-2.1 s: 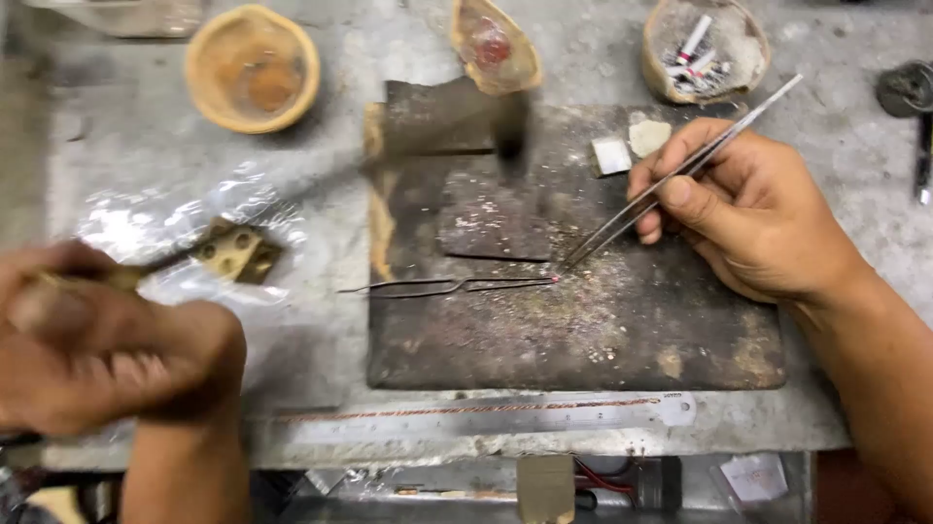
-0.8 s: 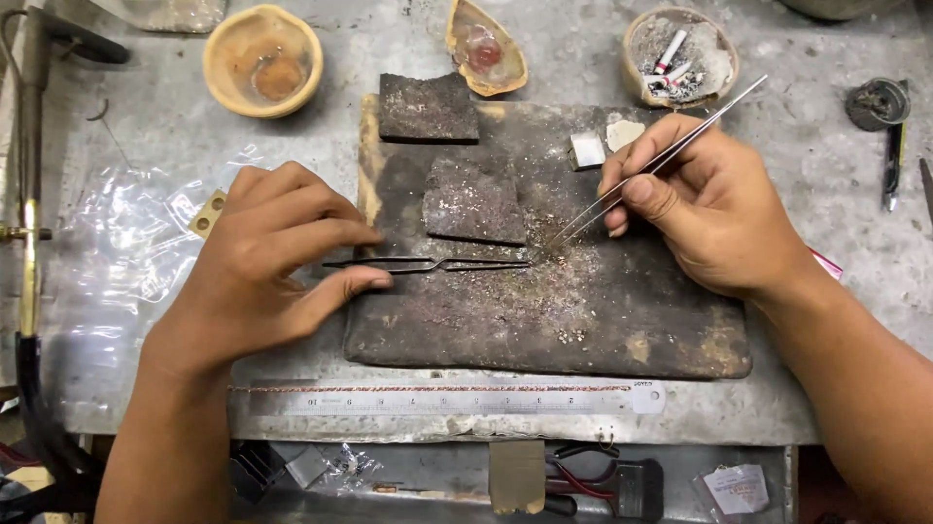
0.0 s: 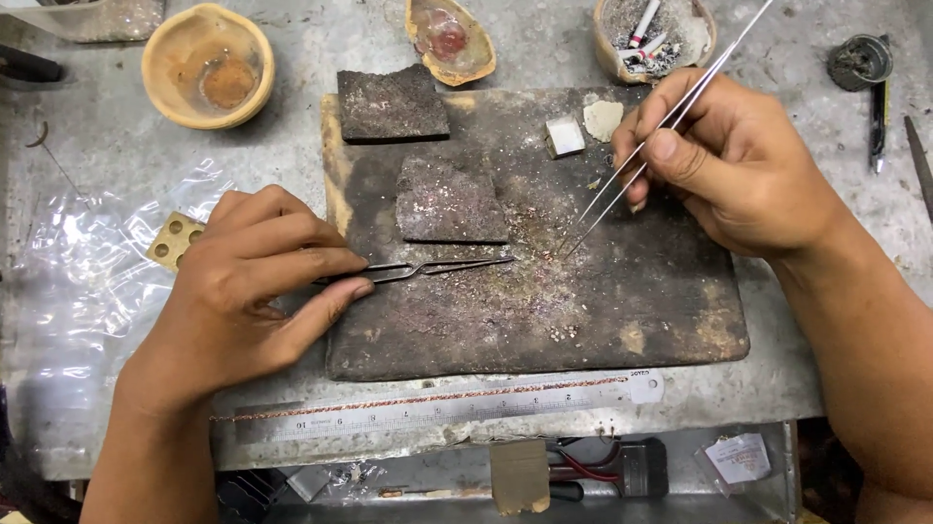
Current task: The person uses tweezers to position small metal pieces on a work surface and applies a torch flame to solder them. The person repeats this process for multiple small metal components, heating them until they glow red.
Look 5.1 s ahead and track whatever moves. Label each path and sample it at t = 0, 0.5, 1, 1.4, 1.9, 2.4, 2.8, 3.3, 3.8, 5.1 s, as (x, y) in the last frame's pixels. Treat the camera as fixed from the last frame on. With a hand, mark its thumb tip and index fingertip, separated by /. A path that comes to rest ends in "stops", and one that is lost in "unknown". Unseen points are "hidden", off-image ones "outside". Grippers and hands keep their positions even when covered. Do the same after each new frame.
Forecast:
long silver tweezers: (668, 128) (659, 134) (665, 135) (683, 170) (664, 197) (680, 178) (677, 169) (670, 169) (667, 169) (676, 175)
right hand: (650, 150)/(645, 133) (634, 151)/(630, 146) (647, 151)/(640, 139) (663, 197)/(657, 183) (647, 234)/(638, 216) (647, 240)/(643, 224) (639, 203)/(650, 183) (633, 201)/(645, 180) (628, 210)/(637, 185) (626, 207)/(652, 176)

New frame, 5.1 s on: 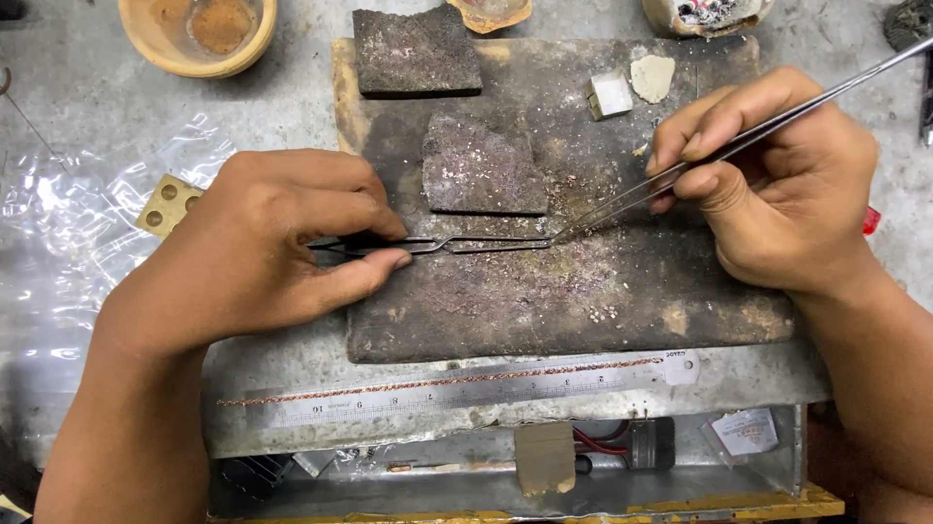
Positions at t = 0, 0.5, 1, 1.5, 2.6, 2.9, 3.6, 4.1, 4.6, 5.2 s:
long silver tweezers: (744, 140) (742, 140) (743, 139) (744, 138) (748, 135) (751, 136) (791, 94) outside outside outside
red lighter: (870, 221) (870, 221) (870, 221) (870, 221) (870, 221) (870, 221) (870, 221) (870, 221) (827, 195) outside
left hand: (406, 252)/(392, 250) (407, 252)/(393, 247) (407, 252)/(393, 250) (407, 251)/(393, 249) (409, 251)/(394, 248) (410, 250)/(393, 252) (417, 268)/(399, 238) outside outside outside
right hand: (683, 176)/(710, 141) (674, 174)/(703, 142) (673, 171)/(709, 139) (671, 171)/(704, 139) (674, 174)/(704, 139) (675, 174)/(703, 139) (734, 121)/(760, 89) outside (822, 202)/(831, 172) (913, 377)/outside

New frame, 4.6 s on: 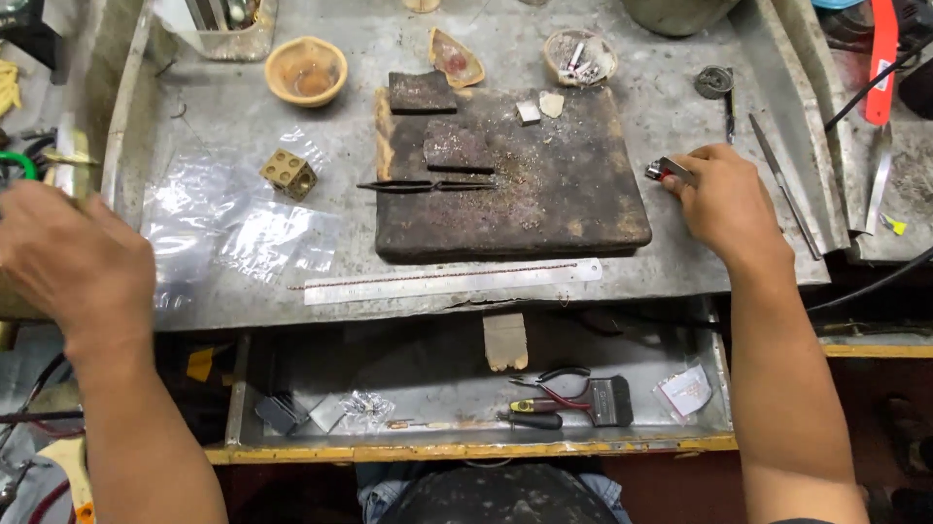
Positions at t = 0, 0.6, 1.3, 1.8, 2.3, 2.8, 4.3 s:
brass gas torch: (85, 124) (74, 87) (335, 101) (339, 111) (339, 109) (395, 213) (399, 210)
long silver tweezers: (745, 137) (710, 218) (572, 199) (677, 125) (662, 68) (598, 114) (597, 125)
red lighter: (669, 172) (669, 190) (526, 170) (626, 102) (618, 143) hidden hidden
left hand: (91, 199)/(61, 209) (68, 173)/(63, 155) (239, 100)/(244, 122) (229, 101)/(229, 131) (223, 95)/(223, 131) (285, 172)/(285, 205) (286, 164)/(276, 180)
right hand: (669, 178)/(677, 164) (666, 205)/(675, 147) (542, 182)/(535, 163) (639, 130)/(638, 131) (729, 2)/(647, 70) (581, 137)/(587, 124) (572, 157)/(579, 142)

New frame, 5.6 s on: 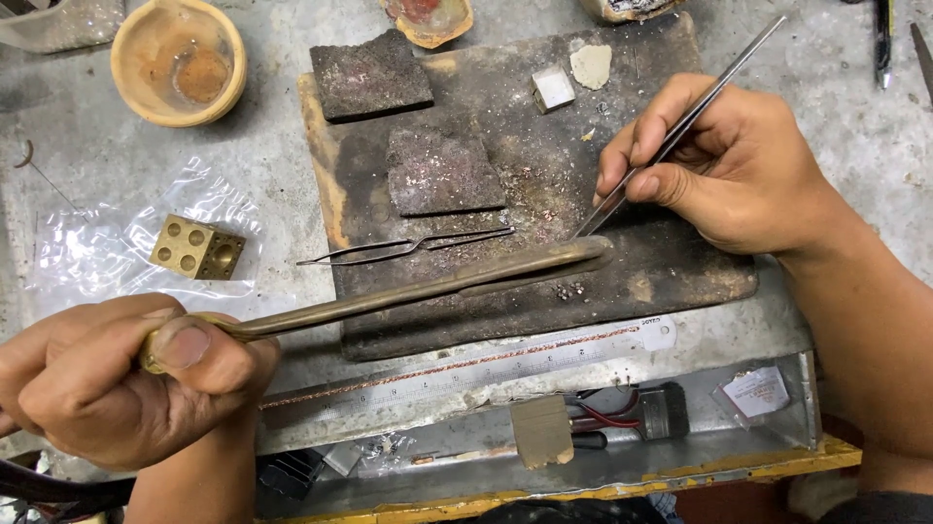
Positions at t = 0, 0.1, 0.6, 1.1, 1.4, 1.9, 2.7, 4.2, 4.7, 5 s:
brass gas torch: (364, 303) (364, 298) (201, 188) (222, 209) (234, 202) (243, 205) (250, 199) (233, 203) (323, 287) (341, 286)
long silver tweezers: (676, 134) (678, 134) (639, 26) (589, 35) (585, 44) (588, 47) (583, 50) (592, 52) (685, 120) (675, 121)
left hand: (155, 322)/(142, 331) (149, 320)/(140, 325) outside/(17, 304) outside/(36, 296) (8, 272)/(39, 281) (22, 272)/(53, 280) (39, 264)/(73, 278) outside/(64, 288) (118, 346)/(106, 329) (145, 347)/(136, 333)
right hand: (630, 185)/(646, 155) (629, 185)/(646, 154) (588, 45)/(619, 25) (545, 69)/(574, 37) (541, 83)/(568, 44) (541, 83)/(579, 45) (542, 80)/(579, 44) (560, 78)/(594, 40) (633, 160)/(659, 126) (630, 153)/(659, 118)

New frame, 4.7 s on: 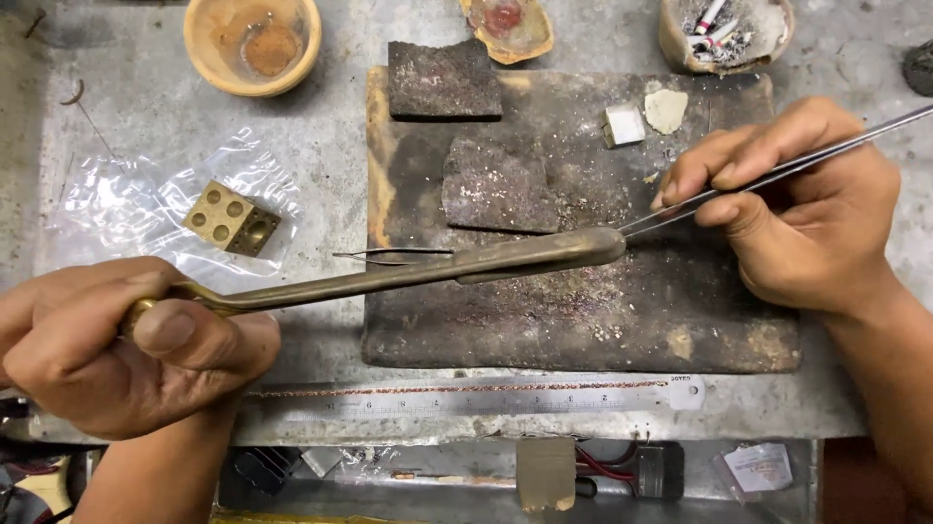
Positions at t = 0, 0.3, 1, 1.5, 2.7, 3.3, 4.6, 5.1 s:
long silver tweezers: (765, 178) (755, 177) (776, 157) (770, 165) (764, 169) (759, 173) stops
left hand: (150, 307)/(137, 285) (178, 313)/(166, 295) (166, 299)/(193, 307) (164, 294)/(184, 300) (130, 306)/(168, 341) (134, 310)/(168, 345) (160, 309)/(178, 304) (146, 314)/(172, 319)
right hand: (702, 208)/(735, 179) (700, 201)/(737, 171) (696, 195)/(736, 164) (688, 205)/(726, 171) stops

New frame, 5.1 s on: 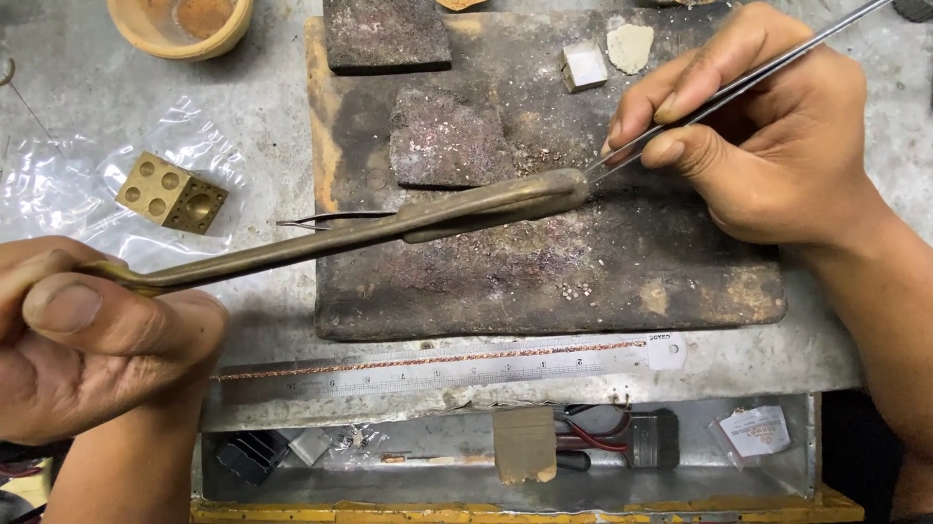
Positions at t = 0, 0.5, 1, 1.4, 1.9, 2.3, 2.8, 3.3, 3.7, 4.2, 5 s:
brass gas torch: (306, 247) (291, 209) (312, 244) (324, 246) (327, 247) (329, 248) (328, 247) (299, 202) (285, 183) (327, 246) (316, 249)
long silver tweezers: (722, 98) (714, 103) (722, 98) (731, 90) (729, 92) (727, 93) (726, 93) (718, 97) (715, 98) (730, 77) (677, 95)
left hand: (42, 282)/(92, 293) (21, 270)/(76, 312) (53, 282)/(91, 281) (63, 274)/(113, 302) (63, 278)/(100, 277) (66, 281)/(99, 280) (58, 281)/(101, 280) (30, 247)/(83, 261) (22, 234)/(75, 265) (76, 251)/(119, 336) (55, 281)/(106, 296)
right hand: (645, 145)/(691, 105) (647, 145)/(691, 103) (644, 145)/(692, 104) (648, 146)/(691, 103) (647, 142)/(690, 101) (647, 146)/(690, 104) (647, 142)/(688, 103) (647, 149)/(687, 106) (645, 145)/(685, 107) (651, 131)/(686, 94) (645, 99)/(658, 103)

